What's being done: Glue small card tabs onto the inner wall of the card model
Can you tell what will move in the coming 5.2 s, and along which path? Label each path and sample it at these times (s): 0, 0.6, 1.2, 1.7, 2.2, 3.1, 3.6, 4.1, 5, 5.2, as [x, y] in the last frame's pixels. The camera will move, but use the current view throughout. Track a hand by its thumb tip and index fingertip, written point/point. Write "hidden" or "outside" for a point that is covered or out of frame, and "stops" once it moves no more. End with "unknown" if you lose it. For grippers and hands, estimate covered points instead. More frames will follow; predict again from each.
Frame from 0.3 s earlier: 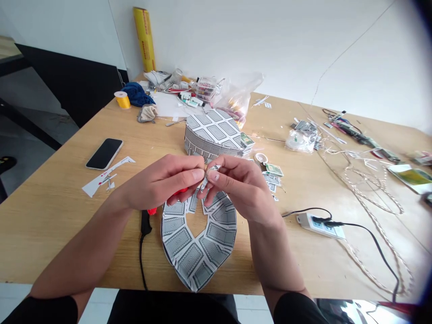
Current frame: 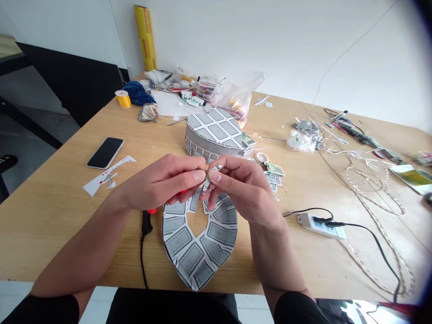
red utility knife: [182, 193] [184, 194] hidden hidden hidden hidden [184, 190] [191, 188] hidden hidden
small playing card piece: [210, 178] [211, 178] [211, 180] [211, 181] [211, 184] [211, 186] [211, 184] [211, 186] [213, 186] [232, 169]
left hand: [204, 173]/[193, 196] [210, 175]/[194, 197] [206, 179]/[199, 202] [209, 179]/[196, 202] [209, 186]/[204, 209] [206, 188]/[198, 212] [210, 186]/[198, 209] [205, 192]/[191, 211] [209, 186]/[190, 212] [212, 201]/[187, 220]
right hand: [208, 174]/[209, 182] [209, 180]/[210, 184] [208, 181]/[208, 187] [207, 183]/[208, 187] [207, 186]/[208, 189] [207, 191]/[209, 191] [202, 194]/[209, 189] [203, 195]/[208, 190] [203, 196]/[214, 192] [222, 174]/[227, 179]

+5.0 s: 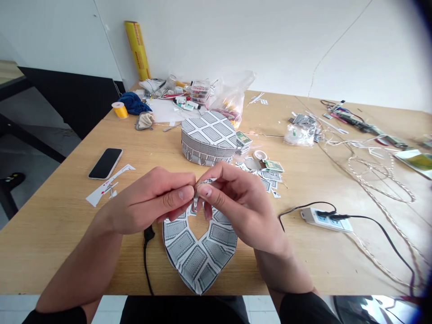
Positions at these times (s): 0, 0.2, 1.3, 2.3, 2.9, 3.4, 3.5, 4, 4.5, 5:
red utility knife: hidden hidden [175, 199] [186, 190] [186, 191] hidden hidden hidden [187, 190] [187, 188]
small playing card piece: [200, 189] [218, 172] [207, 173] [200, 186] [200, 187] [198, 188] [199, 188] [199, 186] stops
left hand: [197, 189]/[183, 216] [202, 204]/[181, 224] [197, 174]/[188, 200] [197, 179]/[180, 204] [196, 182]/[176, 205] [196, 182]/[178, 205] [195, 182]/[178, 205] [195, 182]/[174, 206] [197, 182]/[177, 207] [198, 176]/[180, 200]
right hand: [191, 199]/[202, 195] [208, 177]/[214, 181] [198, 181]/[204, 172] [194, 188]/[204, 192] [193, 192]/[203, 192] [191, 199]/[200, 200] [192, 198]/[201, 199] [194, 193]/[203, 195] [197, 189]/[202, 196] [194, 187]/[201, 193]

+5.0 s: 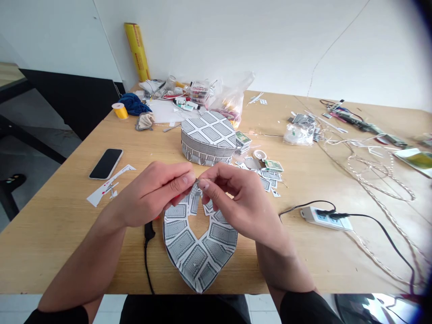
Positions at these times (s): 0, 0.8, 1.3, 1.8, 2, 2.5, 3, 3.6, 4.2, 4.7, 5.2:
small playing card piece: [198, 183] [198, 184] [198, 182] [207, 174] [199, 180] [198, 182] [199, 182] [202, 176] [198, 182] [197, 183] [194, 183]
right hand: [194, 186]/[200, 192] [192, 181]/[200, 189] [192, 182]/[202, 192] [205, 170]/[210, 179] [193, 181]/[203, 188] [193, 177]/[202, 192] [195, 176]/[202, 190] [199, 173]/[207, 184] [189, 184]/[200, 191] [194, 175]/[201, 190] [187, 182]/[197, 189]

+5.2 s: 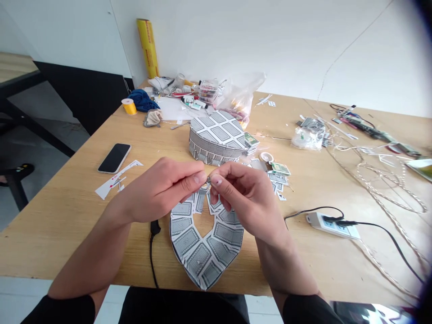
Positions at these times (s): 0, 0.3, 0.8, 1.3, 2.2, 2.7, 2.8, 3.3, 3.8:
red utility knife: [194, 184] [196, 185] [203, 189] [198, 181] [199, 181] [199, 182] [198, 183] [199, 183] [197, 186]
small playing card piece: [209, 181] [210, 181] [228, 170] [213, 179] [216, 175] [213, 179] [213, 180] [212, 183] [210, 184]
left hand: [206, 175]/[187, 196] [208, 174]/[189, 196] [213, 183]/[191, 204] [210, 170]/[194, 194] [209, 166]/[195, 193] [210, 169]/[194, 195] [210, 170]/[194, 196] [211, 172]/[192, 198] [207, 177]/[185, 200]
right hand: [203, 179]/[211, 187] [203, 181]/[210, 189] [230, 162]/[231, 178] [207, 178]/[214, 187] [211, 178]/[219, 188] [205, 183]/[214, 189] [205, 183]/[214, 190] [204, 187]/[214, 196] [206, 186]/[215, 199]

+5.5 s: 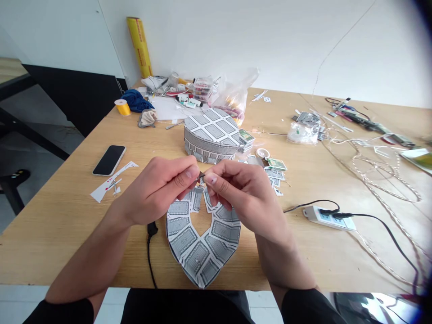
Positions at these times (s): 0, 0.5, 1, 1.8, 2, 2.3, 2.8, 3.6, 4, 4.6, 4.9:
red utility knife: [188, 180] [170, 168] [171, 170] [188, 180] [187, 179] [189, 182] [190, 183] [191, 183] [191, 182] stops
small playing card piece: [203, 179] [202, 170] [203, 169] [205, 179] [202, 181] [201, 184] [200, 186] [200, 186] [202, 184] stops
left hand: [200, 169]/[186, 195] [199, 170]/[191, 172] [202, 174]/[195, 178] [198, 165]/[193, 182] [200, 169]/[190, 190] [198, 173]/[185, 192] [198, 175]/[189, 194] [198, 175]/[187, 195] [197, 176]/[185, 195] [200, 175]/[188, 194] [199, 173]/[187, 191]
right hand: [197, 181]/[208, 193] [199, 172]/[195, 172] [201, 173]/[204, 171] [203, 176]/[208, 185] [201, 179]/[205, 186] [200, 180]/[206, 189] [196, 185]/[204, 191] [197, 186]/[205, 192] [201, 180]/[205, 185] [203, 180]/[208, 185] [200, 176]/[206, 185]

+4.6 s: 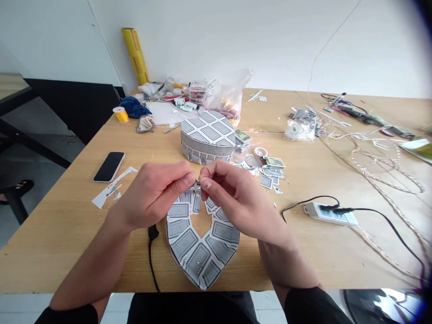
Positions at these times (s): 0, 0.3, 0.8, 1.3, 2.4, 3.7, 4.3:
red utility knife: [187, 183] [187, 182] [189, 179] stops
small playing card piece: [198, 184] [198, 184] [207, 171] [197, 179] [195, 180] [198, 173] [194, 179]
left hand: [193, 177]/[183, 196] [193, 176]/[182, 194] [191, 172]/[186, 189] [190, 171]/[184, 190] [189, 171]/[182, 190] [186, 166]/[182, 186] [189, 168]/[183, 189]
right hand: [196, 182]/[202, 187] [193, 178]/[200, 186] [203, 172]/[212, 175] [189, 182]/[198, 185] [187, 184]/[197, 183] [194, 173]/[199, 176] [186, 183]/[195, 181]

